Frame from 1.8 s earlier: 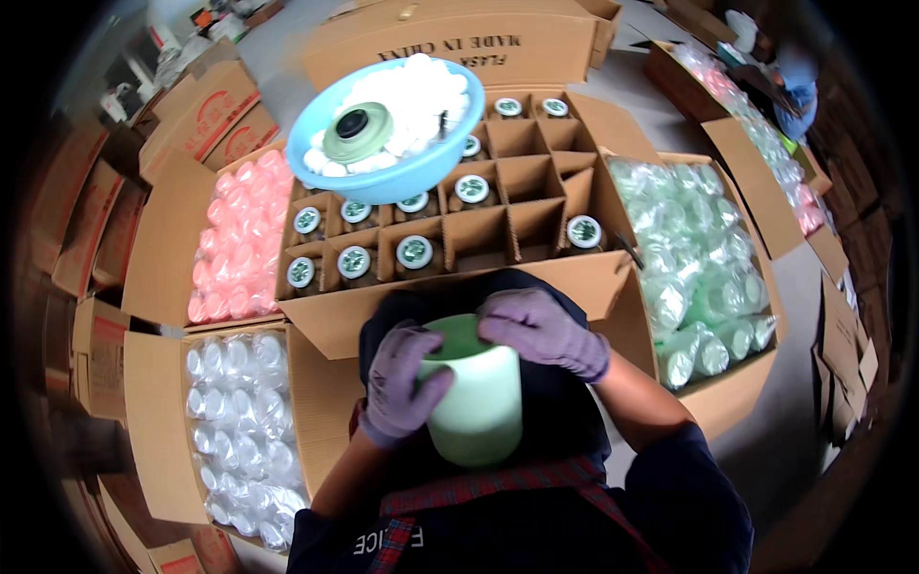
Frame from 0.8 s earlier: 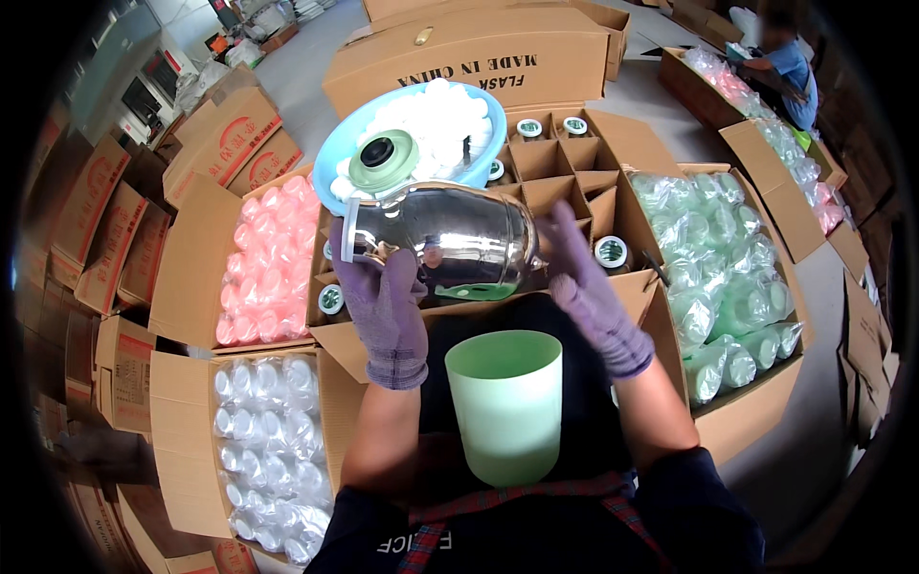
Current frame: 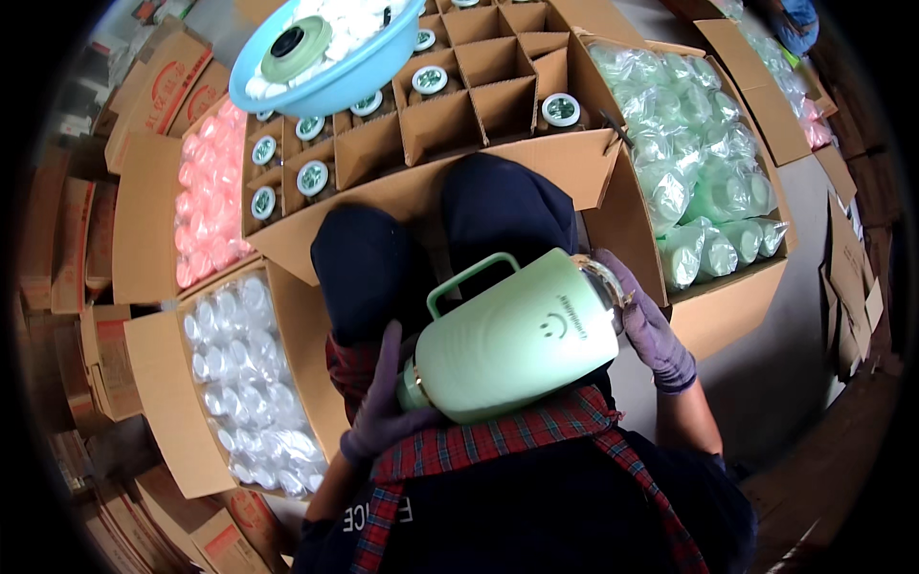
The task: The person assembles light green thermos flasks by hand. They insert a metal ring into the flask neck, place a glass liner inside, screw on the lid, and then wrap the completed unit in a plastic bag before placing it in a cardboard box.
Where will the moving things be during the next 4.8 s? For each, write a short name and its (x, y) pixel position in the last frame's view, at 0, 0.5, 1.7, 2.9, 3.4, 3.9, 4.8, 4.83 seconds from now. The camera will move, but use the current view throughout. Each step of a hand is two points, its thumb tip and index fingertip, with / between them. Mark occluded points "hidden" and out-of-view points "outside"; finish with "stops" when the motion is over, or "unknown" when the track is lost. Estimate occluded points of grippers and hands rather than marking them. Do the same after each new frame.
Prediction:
light green flask body with handle: (510, 342) (596, 335) (419, 321) (428, 279) stops
silver glass liner: (600, 291) (574, 355) hidden (422, 250) (422, 250) (422, 250) hidden hidden
green screw base with black center: (294, 49) (294, 49) (294, 49) (277, 39) (387, 162) (384, 118) (412, 187) (412, 187)
small green cup lid: (588, 268) (588, 268) (588, 268) outside (352, 9) stops
left hand: (442, 415)/(391, 321) (573, 441)/(562, 293) (322, 286)/(308, 236) (302, 75)/(275, 45) (351, 201)/(359, 145) (395, 194)/(355, 102) (354, 214)/(358, 184) (344, 215)/(348, 182)
right hand: (620, 309)/(599, 256) (594, 296)/(593, 260) (386, 229)/(391, 218) (351, 13)/outside (414, 122)/(403, 83) (433, 104)/(418, 98) (489, 325)/(437, 259) (482, 296)/(444, 228)

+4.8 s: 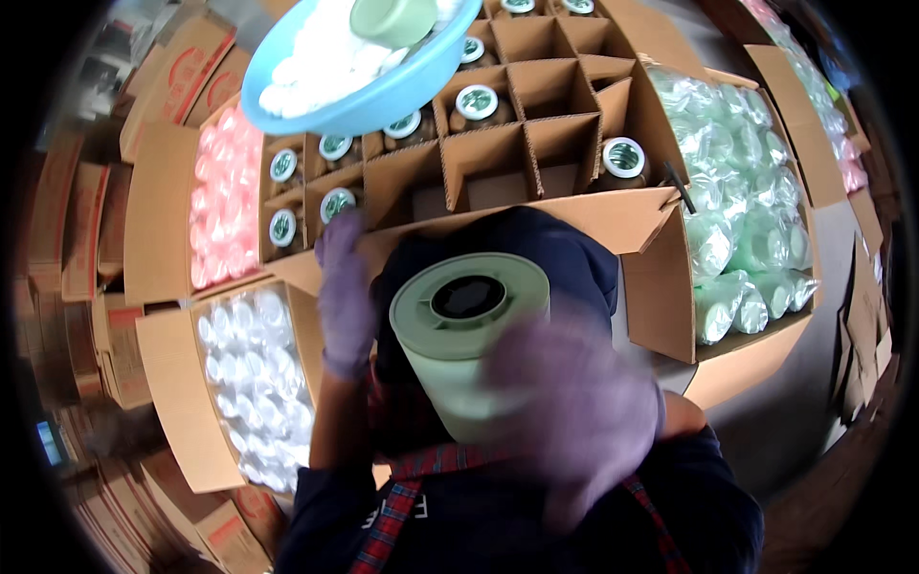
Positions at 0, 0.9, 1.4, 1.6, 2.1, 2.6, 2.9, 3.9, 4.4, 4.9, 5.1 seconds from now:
light green flask body with handle: (467, 373) (458, 375) (491, 407) (507, 419) (492, 422) (499, 411) (494, 406) (501, 442) (509, 422) (472, 351) (489, 366)
green screw base with black center: (470, 301) (464, 303) (487, 491) (567, 465) (551, 475) (541, 410) (531, 378) (560, 460) (560, 423) (452, 285) hidden
thin stick tool: (679, 187) (679, 187) (679, 187) (679, 187) (679, 187) (679, 187) (659, 180) (565, 454) (600, 430) (656, 169) hidden
left hand: (378, 273)/(383, 228) (403, 305)/(442, 265) (504, 357)/(533, 329) (507, 355)/(502, 355) (492, 377)/(485, 380) (443, 405)/(454, 393) (467, 325)/(471, 330) (512, 390)/(505, 388) (469, 404)/(457, 392) (411, 393)/(414, 383) (460, 419)/(423, 381)
right hand: (537, 436)/(504, 357) (509, 461)/(488, 341) (540, 480)/(516, 471) (580, 464)/(558, 451) (565, 467)/(547, 455) (575, 355)/(583, 320) (657, 160)/(670, 152) (573, 475)/(569, 461) (655, 447)/(662, 423) (655, 166)/(667, 150) (631, 169)/(642, 131)

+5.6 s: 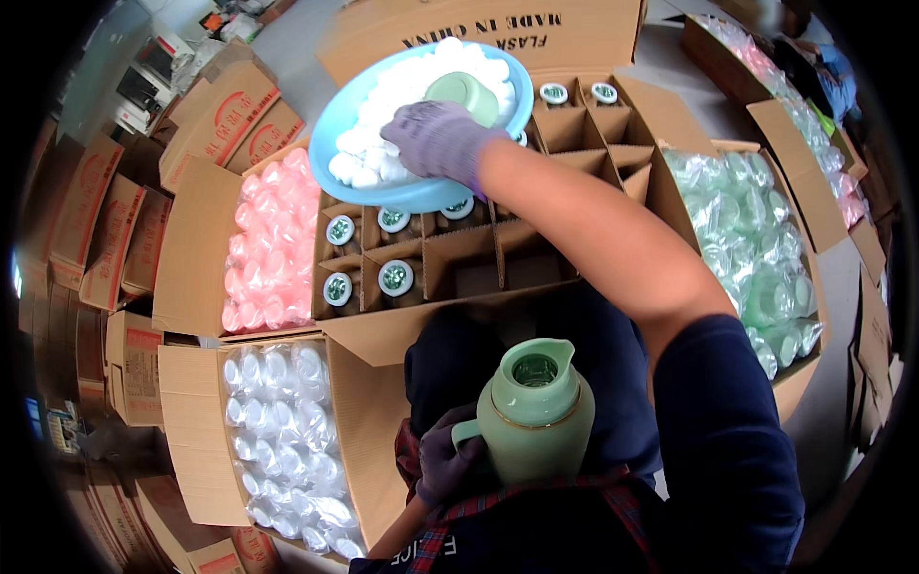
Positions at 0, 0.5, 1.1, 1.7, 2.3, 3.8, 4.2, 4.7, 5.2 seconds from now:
light green flask body with handle: (534, 419) (529, 429) (536, 455) (532, 427) (539, 446) (540, 443) (540, 443) (540, 443) (528, 448)
silver glass liner: (534, 372) (530, 388) (535, 430) hidden hidden hidden hidden hidden hidden
small green cup lid: (462, 98) (462, 98) (462, 98) (462, 98) (540, 389) (536, 392) (536, 392) (536, 392) (521, 411)
white stopper: hidden (446, 245) (563, 413) (532, 372) hidden hidden hidden hidden hidden
clear plastic bag: (719, 304) (719, 304) (719, 304) (719, 304) (719, 304) (627, 334) (541, 228) (496, 228) (495, 405)
left hand: (480, 440)/(488, 422) (478, 453)/(486, 435) (497, 481)/(482, 462) (487, 456)/(489, 433) (494, 464)/(496, 434) (547, 408)/(492, 273) (479, 221)/(431, 154) (387, 274)/(390, 237) (473, 476)/(445, 431)
right hand: (405, 156)/(395, 145) (450, 267)/(402, 206) (579, 430)/(577, 384) (447, 199)/(435, 110) (544, 392)/(505, 354) (658, 181)/(630, 170) (572, 337)/(587, 246) (576, 297)/(564, 294) (578, 477)/(586, 466)

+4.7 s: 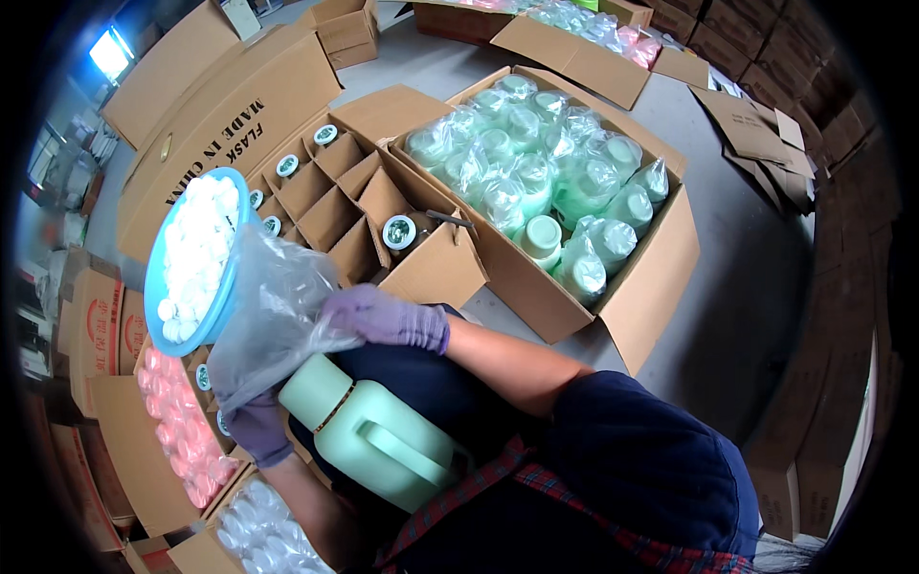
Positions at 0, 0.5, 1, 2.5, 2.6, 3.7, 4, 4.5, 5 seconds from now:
small green cup lid: (316, 392) (328, 434) (330, 390) hidden hidden hidden hidden hidden hidden
clear plastic bag: (273, 313) (346, 445) (358, 443) hidden hidden hidden hidden hidden hidden
light green flask with handle and cup lid: (541, 240) (541, 240) (541, 240) (541, 240) (541, 240) (570, 212) (397, 414) (377, 427) (377, 427)
left hand: (236, 390)/(226, 362) (375, 502)/(334, 480) (401, 505)/(392, 492) (454, 416)/(452, 399) (455, 415)/(451, 397) (428, 425)/(425, 405) (323, 482)/(264, 417) (282, 515)/(241, 456) (262, 450)/(265, 382)
right hand: (335, 328)/(332, 330) (461, 459)/(460, 445) (495, 509)/(473, 512) (546, 217)/(549, 219) (544, 219)/(547, 221) (586, 165)/(569, 159) (438, 341)/(406, 316) (378, 356)/(372, 312) (360, 355)/(340, 326)

